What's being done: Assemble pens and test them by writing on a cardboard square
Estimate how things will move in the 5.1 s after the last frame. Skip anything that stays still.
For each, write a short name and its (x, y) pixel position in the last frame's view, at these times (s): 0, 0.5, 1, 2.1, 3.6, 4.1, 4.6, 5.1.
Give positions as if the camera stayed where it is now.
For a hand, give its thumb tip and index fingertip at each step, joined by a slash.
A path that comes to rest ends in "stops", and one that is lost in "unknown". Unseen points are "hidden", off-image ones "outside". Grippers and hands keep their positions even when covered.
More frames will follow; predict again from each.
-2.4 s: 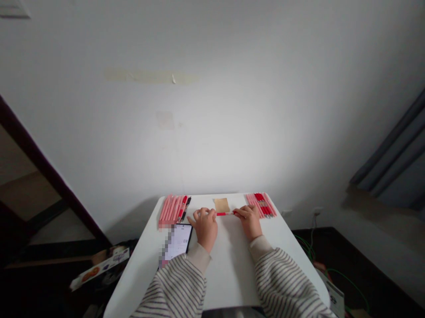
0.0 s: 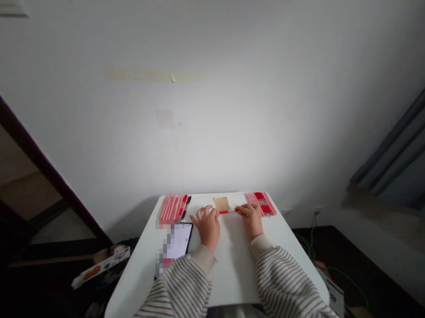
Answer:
left hand: (217, 213)/(219, 214) (217, 215)/(219, 212) (218, 213)/(218, 211) (217, 213)/(218, 210) (211, 216)/(211, 215) (212, 215)/(211, 216) (211, 214)/(210, 215) (216, 214)/(216, 207)

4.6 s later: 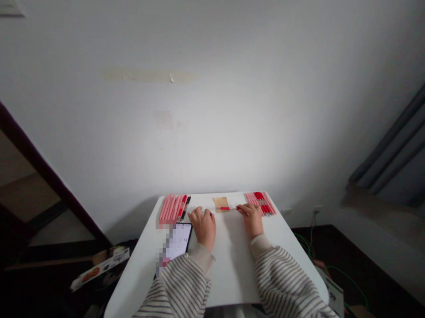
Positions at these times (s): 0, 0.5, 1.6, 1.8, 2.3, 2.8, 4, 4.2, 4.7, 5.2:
left hand: (211, 215)/(210, 215) (216, 214)/(215, 207) (211, 212)/(214, 210) (211, 212)/(213, 211) (215, 216)/(215, 216) (215, 216)/(215, 217) (215, 213)/(216, 209) (216, 213)/(218, 211) (212, 212)/(214, 210) (204, 213)/(207, 210)

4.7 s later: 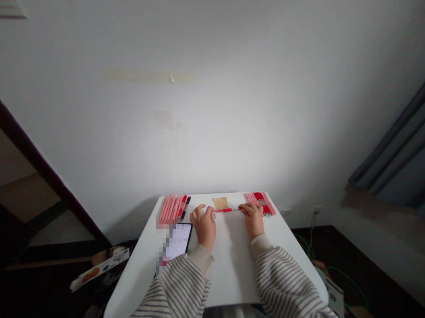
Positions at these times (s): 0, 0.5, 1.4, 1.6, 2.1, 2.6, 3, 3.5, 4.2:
red pen grip sleeve: (227, 210) (232, 208) (235, 203) (235, 203) (234, 203) (234, 204) (234, 203) (233, 203) (226, 214)
left hand: (212, 212)/(214, 211) (204, 213)/(207, 210) (213, 215)/(213, 213) (213, 215)/(213, 215) (216, 219)/(215, 219) (217, 220)/(215, 219) (216, 219)/(217, 219) (217, 219)/(216, 219) (221, 219)/(222, 213)
right hand: (242, 206)/(238, 207) (247, 205)/(243, 206) (250, 204)/(247, 205) (250, 204)/(246, 205) (250, 204)/(246, 204) (249, 204)/(246, 205) (249, 204)/(246, 204) (249, 204)/(246, 205) (240, 209)/(237, 209)

